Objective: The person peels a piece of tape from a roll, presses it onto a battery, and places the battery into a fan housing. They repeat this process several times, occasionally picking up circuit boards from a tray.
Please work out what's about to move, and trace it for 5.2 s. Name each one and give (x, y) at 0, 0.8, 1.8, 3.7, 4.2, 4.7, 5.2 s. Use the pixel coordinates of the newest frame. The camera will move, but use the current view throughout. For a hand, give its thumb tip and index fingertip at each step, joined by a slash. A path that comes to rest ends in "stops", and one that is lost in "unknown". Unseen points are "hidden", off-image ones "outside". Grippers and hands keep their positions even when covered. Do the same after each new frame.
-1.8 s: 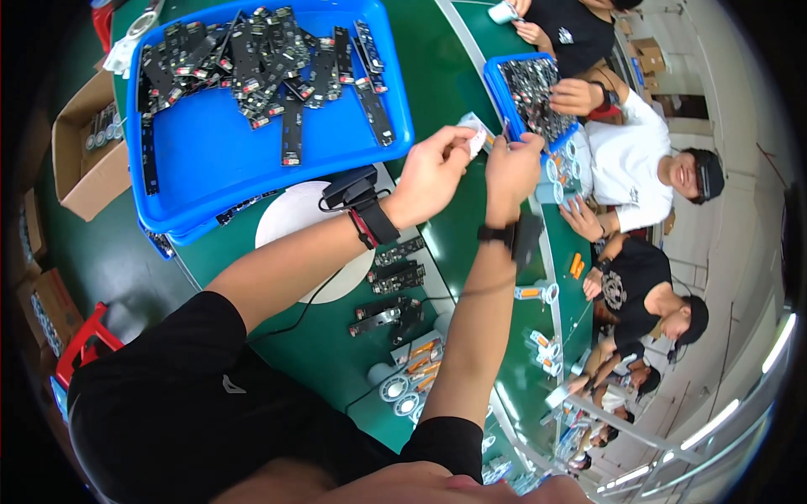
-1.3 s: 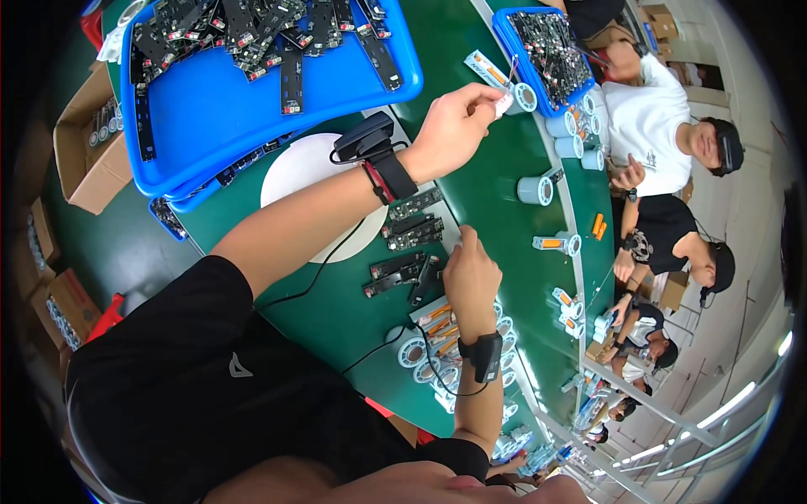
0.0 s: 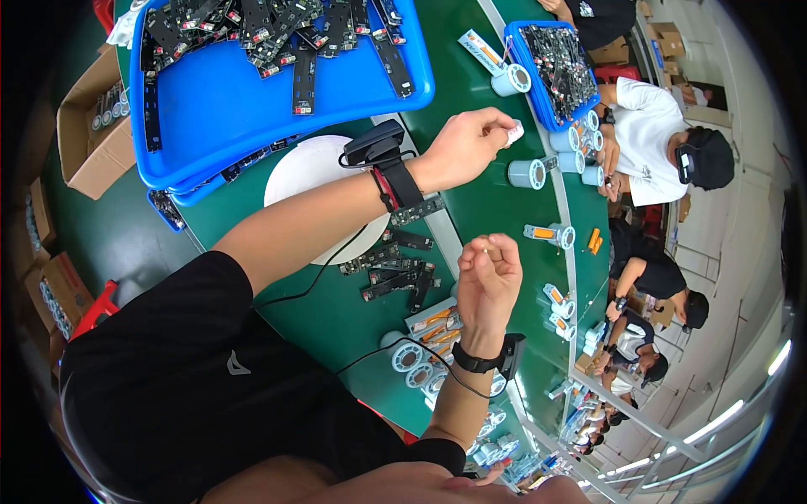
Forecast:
white tape roll: (512, 134) (509, 131) (518, 158) (493, 121) (486, 111) (485, 110) (497, 122)
left hand: (505, 131)/(510, 130) (504, 130)/(510, 129) (512, 185)/(531, 161) (506, 148)/(517, 134) (499, 125)/(508, 112) (499, 125)/(508, 112) (512, 146)/(522, 129)
right hand: (491, 244)/(491, 233) (521, 229)/(510, 245) (529, 223)/(530, 211) (549, 168)/(569, 175) (509, 131)/(525, 129) (507, 126)/(526, 123) (530, 167)/(541, 155)

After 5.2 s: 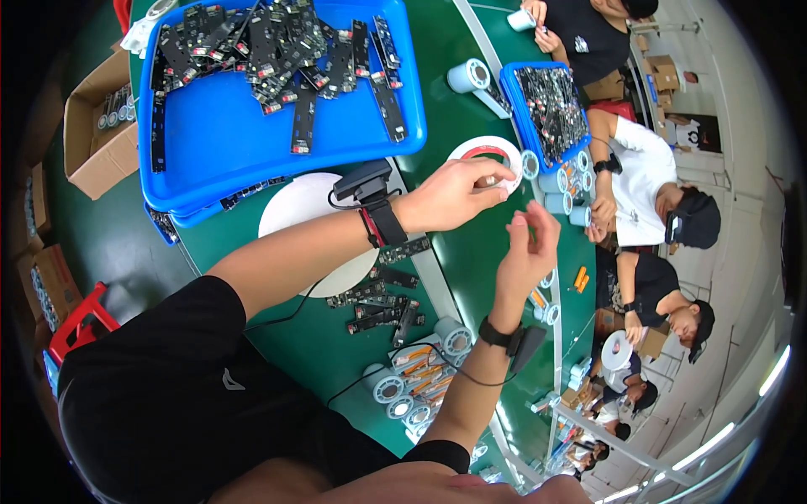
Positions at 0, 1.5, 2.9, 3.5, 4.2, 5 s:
white tape roll: (487, 166) (487, 185) (495, 225) (496, 202) (500, 209) (487, 244)
light blue fan housing with orange battery: hidden (520, 220) (538, 210) stops
light blue fan housing with orange battery: (543, 306) (543, 306) (543, 306) (529, 241) (533, 234) (533, 223)
left hand: (500, 191)/(510, 174) (493, 201)/(508, 188) (486, 229)/(504, 223) (489, 213)/(507, 206) (494, 213)/(504, 205) (487, 274)/(497, 263)
right hand: (517, 210)/(528, 199) (527, 220)/(544, 228) (527, 256)/(547, 259) (523, 223)/(538, 227) (537, 233)/(547, 232) (491, 276)/(500, 268)

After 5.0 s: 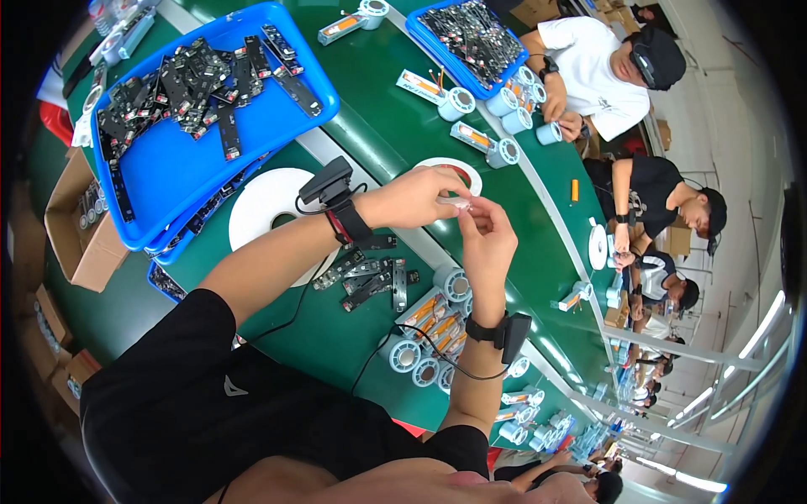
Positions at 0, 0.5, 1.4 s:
white tape roll: (449, 181) (435, 141) (409, 94)
light blue fan housing with orange battery: (485, 144) (474, 130) (434, 111)
left hand: (460, 209)/(467, 196) (453, 159)/(453, 148) (404, 102)/(403, 92)
right hand: (466, 211)/(473, 200) (490, 144)/(500, 124) (436, 123)/(442, 109)

